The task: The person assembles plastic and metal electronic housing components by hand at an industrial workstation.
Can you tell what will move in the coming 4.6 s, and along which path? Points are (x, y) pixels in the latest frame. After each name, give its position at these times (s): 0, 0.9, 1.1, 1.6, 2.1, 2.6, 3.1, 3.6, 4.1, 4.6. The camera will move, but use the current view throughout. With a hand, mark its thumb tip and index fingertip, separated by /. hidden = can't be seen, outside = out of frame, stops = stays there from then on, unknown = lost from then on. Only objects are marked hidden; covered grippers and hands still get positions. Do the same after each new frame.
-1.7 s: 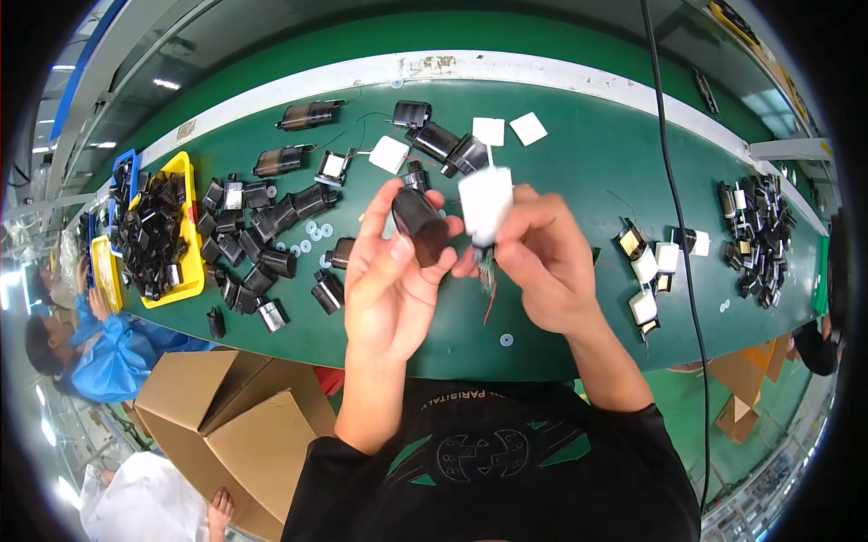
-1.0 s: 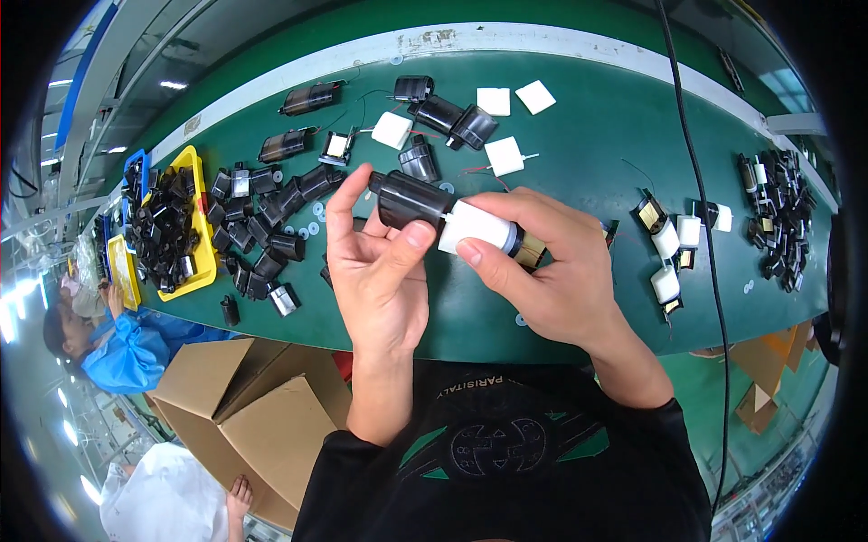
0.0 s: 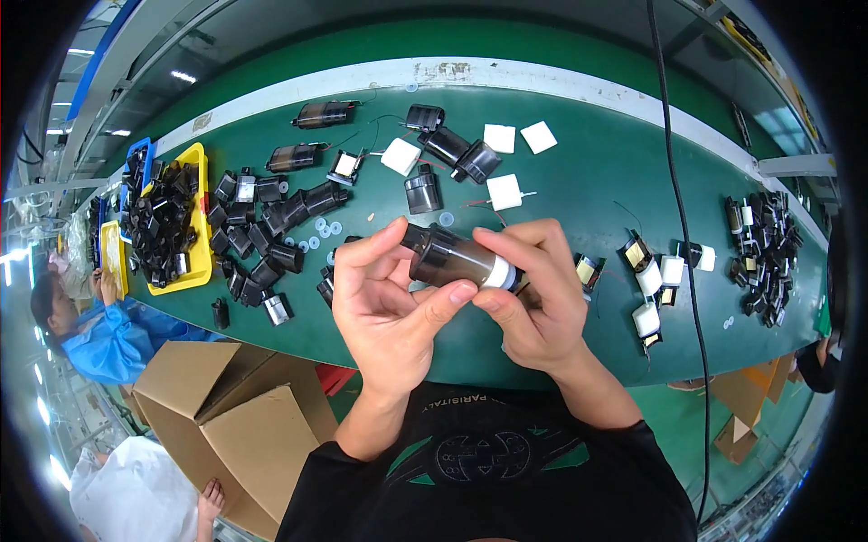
smoky black plastic shell: (448, 259) (525, 319) (506, 323) (449, 280) (450, 287) (573, 70) (632, 59) stops
white core with battery assembly: (502, 274) hidden hidden (504, 280) (499, 285) (593, 148) (634, 76) (634, 76) hidden hidden
smoky black plastic shell: hidden hidden hidden hidden hidden hidden hidden (179, 218) (465, 217) (452, 201)
white core with battery assembly: (697, 256) (697, 256) (697, 256) (697, 256) (697, 256) (697, 256) (697, 256) (697, 256) (724, 265) (521, 323)
left hand: (462, 289)/(395, 221) (497, 314)/(501, 294) (489, 321)/(491, 294) (463, 296)/(449, 248) (473, 308)/(461, 259) (239, 256)/(229, 243) (158, 231)/(150, 212) (191, 223)/(175, 203) (412, 219)/(455, 184) (428, 211)/(437, 166)
right hand: (469, 301)/(487, 234) (493, 312)/(486, 247) (502, 327)/(499, 258) (494, 267)/(495, 269) (486, 280)/(486, 279) (603, 85)/(590, 66) (692, 162)/(694, 128) (719, 279)/(701, 308) (720, 259)/(723, 251) (550, 300)/(486, 304)

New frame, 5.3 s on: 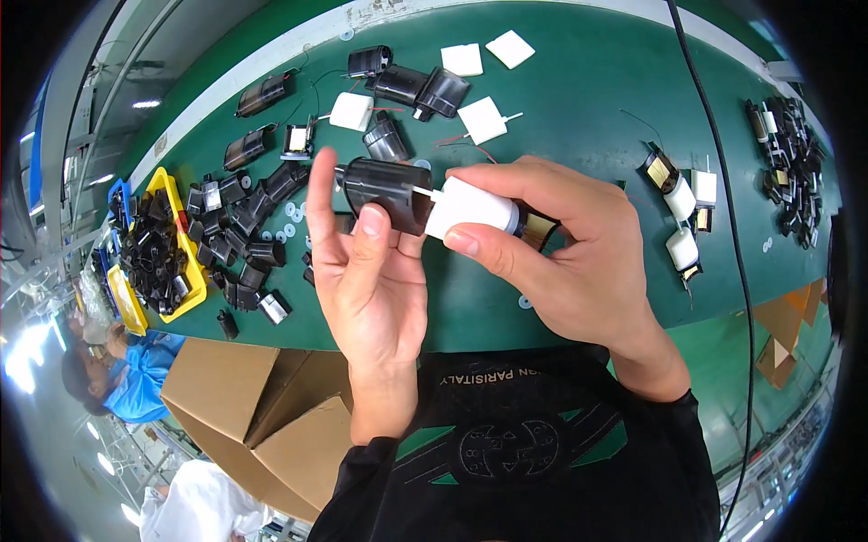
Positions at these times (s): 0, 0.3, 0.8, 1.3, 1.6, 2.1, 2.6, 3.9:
smoky black plastic shell: (385, 192) (401, 208) (456, 233) (545, 270) (551, 289) (538, 289) (531, 287) (446, 254)
white core with battery assembly: (491, 218) (501, 220) (517, 243) hidden hidden hidden hidden hidden
left hand: (363, 217)/(336, 161) (381, 236)/(357, 172) (447, 285)/(372, 204) (506, 320)/(495, 261) (503, 327)/(508, 275) (494, 325)/(499, 277) (498, 324)/(500, 277) (411, 295)/(380, 221)
right hand: (464, 240)/(464, 175) (466, 243)/(466, 184) (476, 298)/(464, 183) (517, 253)/(506, 217) (536, 295)/(500, 220) (520, 293)/(499, 225) (521, 258)/(503, 230) (496, 264)/(478, 221)

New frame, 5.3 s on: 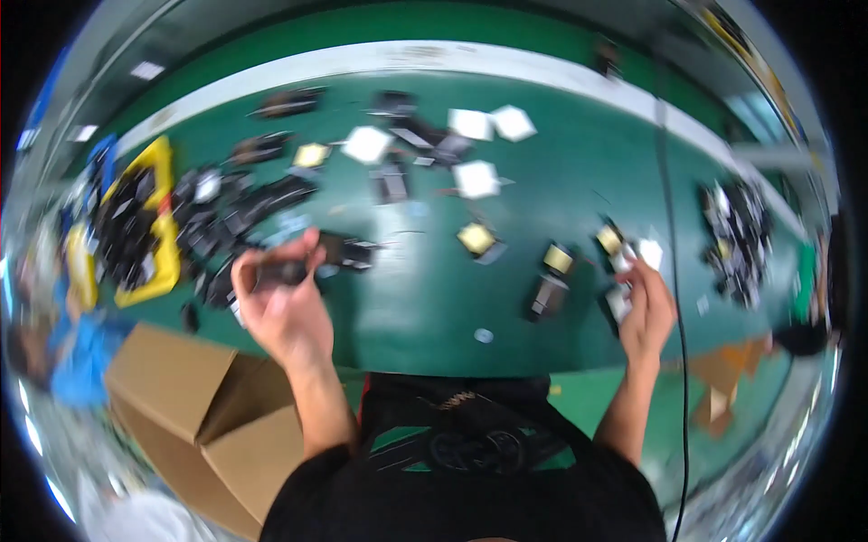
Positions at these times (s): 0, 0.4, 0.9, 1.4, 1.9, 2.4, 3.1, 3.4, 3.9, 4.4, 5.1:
smoky black plastic shell: (278, 272) (399, 293) (391, 269) (385, 237) (388, 219) (420, 240) (451, 270) (437, 273) (433, 265) (416, 245) (415, 235)
white core with battery assembly: (616, 248) (616, 248) (612, 208) (602, 199) (478, 273) (516, 264) (527, 284) (508, 286) (503, 281) (493, 244) (481, 239)
left hand: (282, 292)/(261, 250) (431, 311)/(432, 256) (415, 285)/(416, 237) (382, 249)/(398, 199) (369, 225)/(395, 187) (420, 254)/(406, 192) (473, 305)/(453, 231) (458, 300)/(450, 234) (459, 287)/(447, 232) (437, 255)/(430, 217) (424, 269)/(409, 215)
right hand: (641, 283)/(630, 259) (649, 265)/(664, 274) (612, 231)/(634, 203) (612, 193)/(601, 157) (485, 280)/(460, 251) (491, 275)/(501, 234) (477, 316)/(511, 208) (506, 279)/(512, 301) (499, 269)/(502, 304) (522, 290)/(513, 265) (508, 296)/(519, 273)

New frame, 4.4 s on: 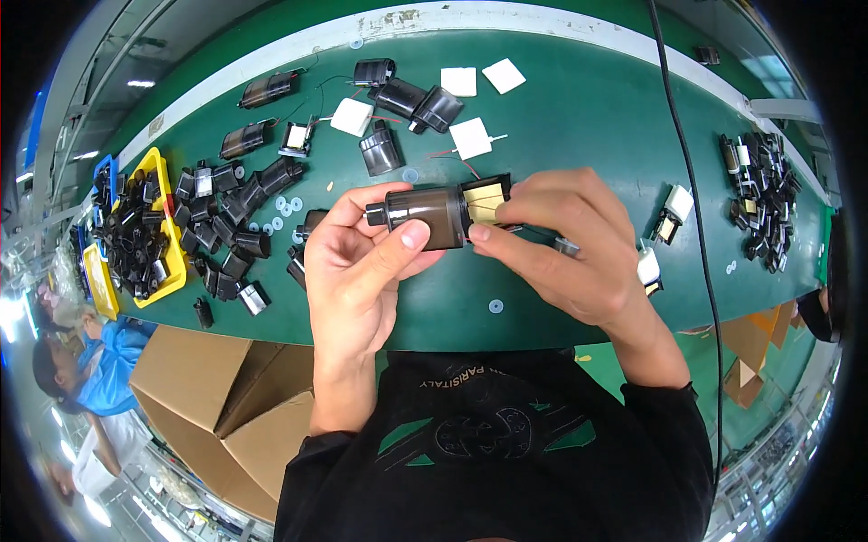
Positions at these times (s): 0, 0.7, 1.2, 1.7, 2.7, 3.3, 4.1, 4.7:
smoky black plastic shell: (420, 218) (419, 208) (441, 226) (448, 248) outside stops
white core with battery assembly: (483, 206) (468, 202) (487, 228) (490, 245) (596, 17) stops
smoky black plastic shell: hidden hidden hidden hidden hidden (284, 211) (383, 211) (428, 226)
white core with battery assembly: (674, 214) (674, 214) (674, 214) (674, 214) (674, 214) (674, 214) (548, 238) (514, 241)
left hand: (411, 223)/(405, 184) (399, 239)/(381, 184) (428, 266)/(408, 205) (411, 295)/(401, 249) (159, 214)/(153, 227) (295, 217)/(259, 198) (339, 210)/(382, 159) (414, 235)/(404, 184)
right hand: (515, 253)/(497, 226) (496, 261)/(503, 233) (469, 226)/(475, 236) (471, 233)/(463, 215) (606, 46)/(590, 5) (663, 253)/(656, 238) (533, 256)/(536, 215) (486, 256)/(490, 206)

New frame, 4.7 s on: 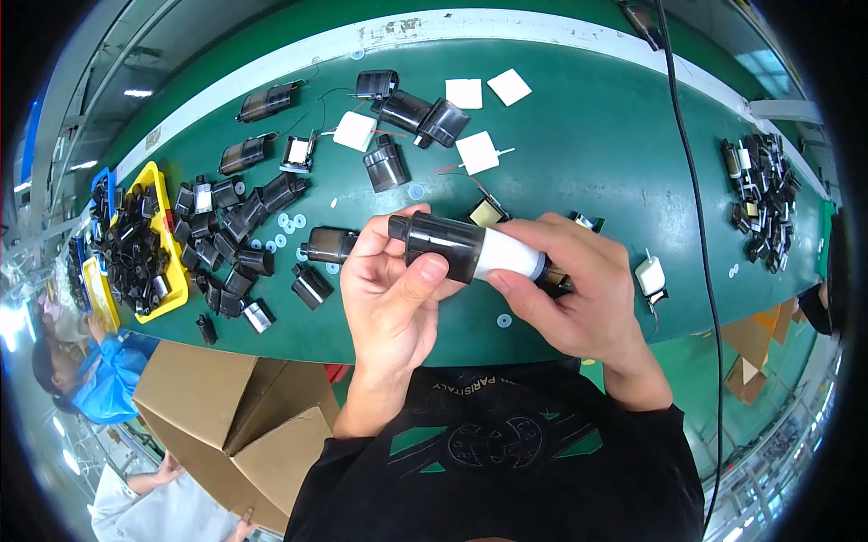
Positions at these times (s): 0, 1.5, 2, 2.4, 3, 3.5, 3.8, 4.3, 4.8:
smoky black plastic shell: (439, 245) (524, 300) (520, 303) (470, 254) (461, 257) (530, 42) (587, 7) stops
white core with battery assembly: (529, 263) hidden hidden (535, 260) (520, 260) (569, 56) (611, 24) stops
left hand: (428, 258)/(414, 204) (516, 324)/(514, 274) (515, 322)/(504, 277) (480, 279)/(449, 209) (473, 273)/(457, 223) (279, 233)/(257, 209) (150, 262)/(142, 253) (148, 198)/(141, 200) (231, 251)/(207, 239)
right hand: (500, 277)/(505, 228) (506, 275)/(500, 248) (508, 301)/(498, 245) (520, 285)/(512, 242) (505, 265)/(506, 266) (602, 76)/(573, 39) (637, 43)/(614, 9) (679, 271)/(670, 255) (651, 284)/(668, 287)

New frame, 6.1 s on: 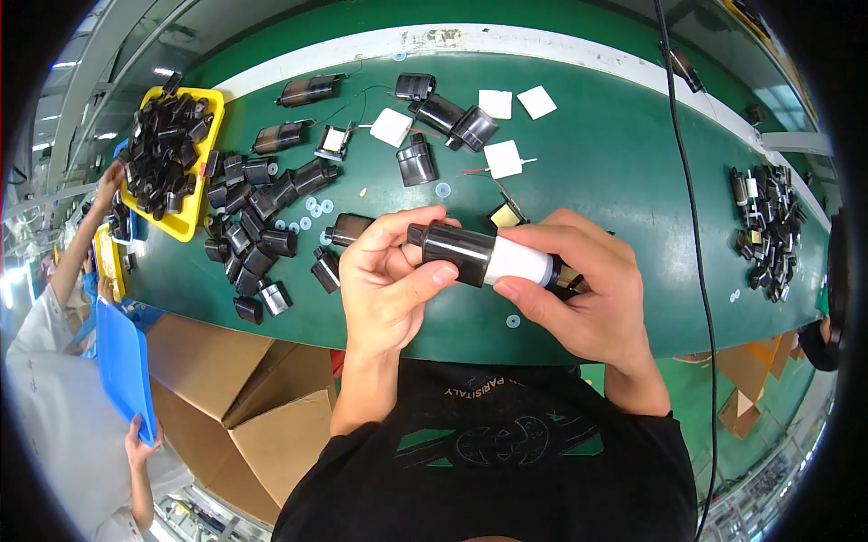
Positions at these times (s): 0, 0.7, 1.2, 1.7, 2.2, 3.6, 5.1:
smoky black plastic shell: (453, 251) (483, 266) (502, 275) (546, 303) (545, 308) (462, 255) (618, 14)
white core with battery assembly: (537, 268) (539, 275) (543, 255) hidden hidden (520, 264) (626, 31)
left hand: (449, 275)/(431, 206) (480, 297)/(459, 220) (502, 300)/(485, 239) (534, 331)/(532, 286) (534, 338)/(531, 293) (470, 282)/(453, 224) (495, 262)/(502, 233)
right hand: (507, 284)/(513, 236) (493, 317)/(494, 208) (521, 296)/(512, 234) (519, 283)/(518, 248) (516, 289)/(519, 258) (498, 262)/(526, 254) (529, 181)/(528, 150)

